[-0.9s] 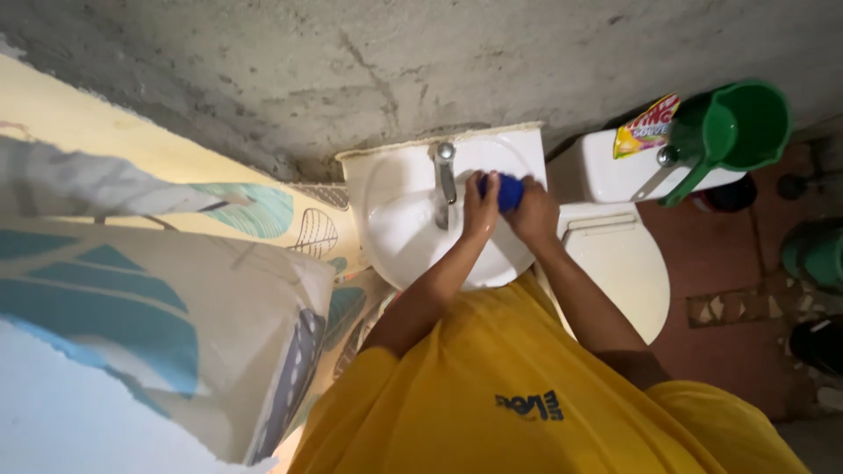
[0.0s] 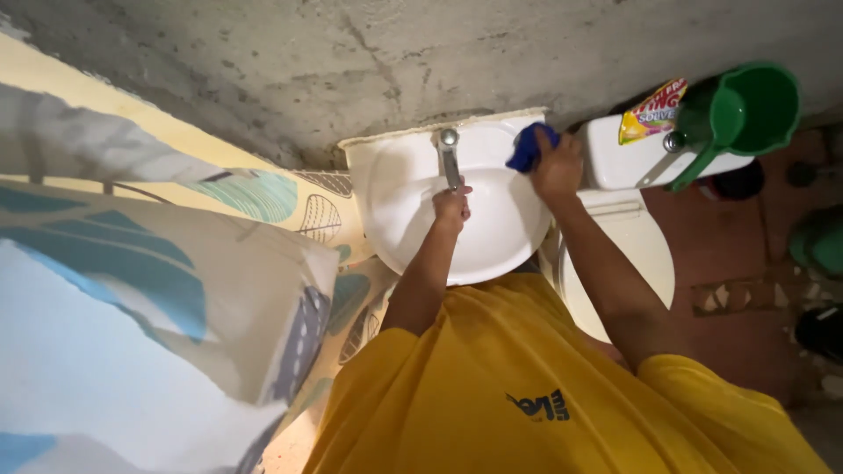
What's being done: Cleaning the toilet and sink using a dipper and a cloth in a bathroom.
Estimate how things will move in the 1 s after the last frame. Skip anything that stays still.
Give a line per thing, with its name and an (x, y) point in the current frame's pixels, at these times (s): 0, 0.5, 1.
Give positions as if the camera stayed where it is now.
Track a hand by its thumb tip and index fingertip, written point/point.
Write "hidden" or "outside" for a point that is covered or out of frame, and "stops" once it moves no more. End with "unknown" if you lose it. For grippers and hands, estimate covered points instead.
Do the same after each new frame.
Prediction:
blue cloth: (529, 146) (493, 229) (503, 227)
left hand: (463, 183)/(470, 188) (467, 143)/(448, 132) (450, 146)/(454, 127)
right hand: (537, 159)/(538, 129) (507, 233)/(501, 212) (533, 197)/(527, 195)

